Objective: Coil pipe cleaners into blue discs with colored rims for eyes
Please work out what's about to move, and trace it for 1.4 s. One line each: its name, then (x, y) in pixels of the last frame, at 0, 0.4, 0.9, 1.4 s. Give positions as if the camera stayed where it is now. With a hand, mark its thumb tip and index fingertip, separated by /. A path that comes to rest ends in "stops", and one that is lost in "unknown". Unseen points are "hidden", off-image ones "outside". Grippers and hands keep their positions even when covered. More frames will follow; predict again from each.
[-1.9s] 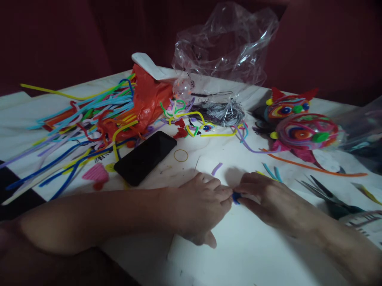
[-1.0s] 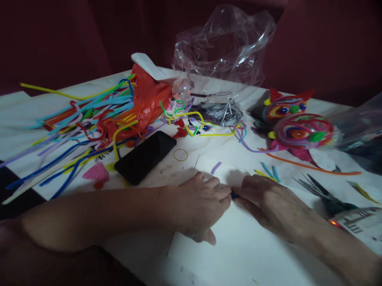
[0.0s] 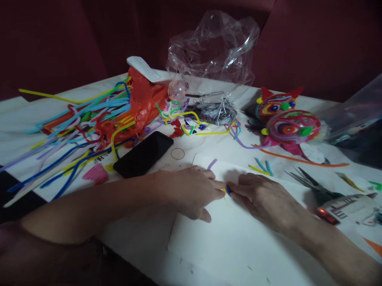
left hand: (210, 220)/(218, 203) (219, 186)/(218, 194) (224, 185)/(222, 191) (227, 185)/(223, 189)

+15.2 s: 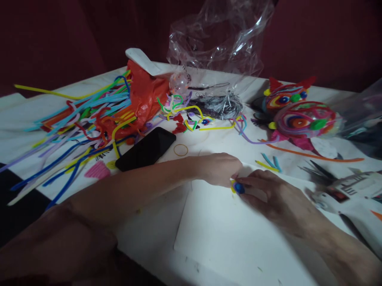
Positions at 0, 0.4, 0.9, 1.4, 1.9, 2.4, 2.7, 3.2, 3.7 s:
left hand: (231, 185)/(233, 181) (233, 187)/(232, 183) (233, 187)/(229, 182) (232, 186)/(231, 181) (232, 187)/(231, 182) (232, 188)/(229, 184) (227, 186)/(228, 185) (227, 203)/(232, 184) (227, 205)/(228, 184)

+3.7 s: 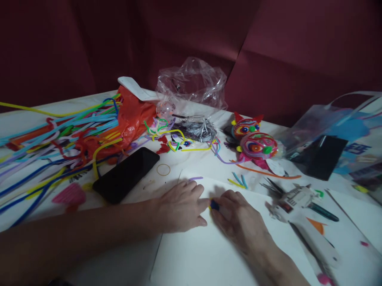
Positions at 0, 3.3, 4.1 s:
left hand: (206, 225)/(207, 203) (200, 210)/(214, 204) (205, 223)/(206, 208)

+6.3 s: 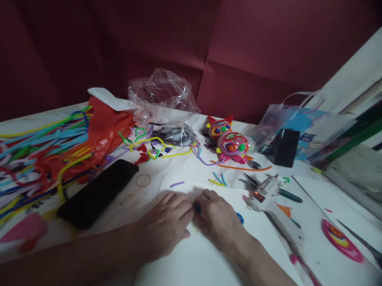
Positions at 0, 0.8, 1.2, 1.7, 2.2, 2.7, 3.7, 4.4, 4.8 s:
left hand: (190, 235)/(193, 217) (192, 242)/(192, 218) (192, 244)/(191, 218) (193, 247)/(192, 218) (193, 250)/(193, 215) (192, 250)/(194, 217) (195, 254)/(196, 215) stops
right hand: (199, 211)/(196, 208) (199, 214)/(197, 214) (198, 213)/(197, 214) (198, 216)/(197, 217) (200, 215)/(193, 208) stops

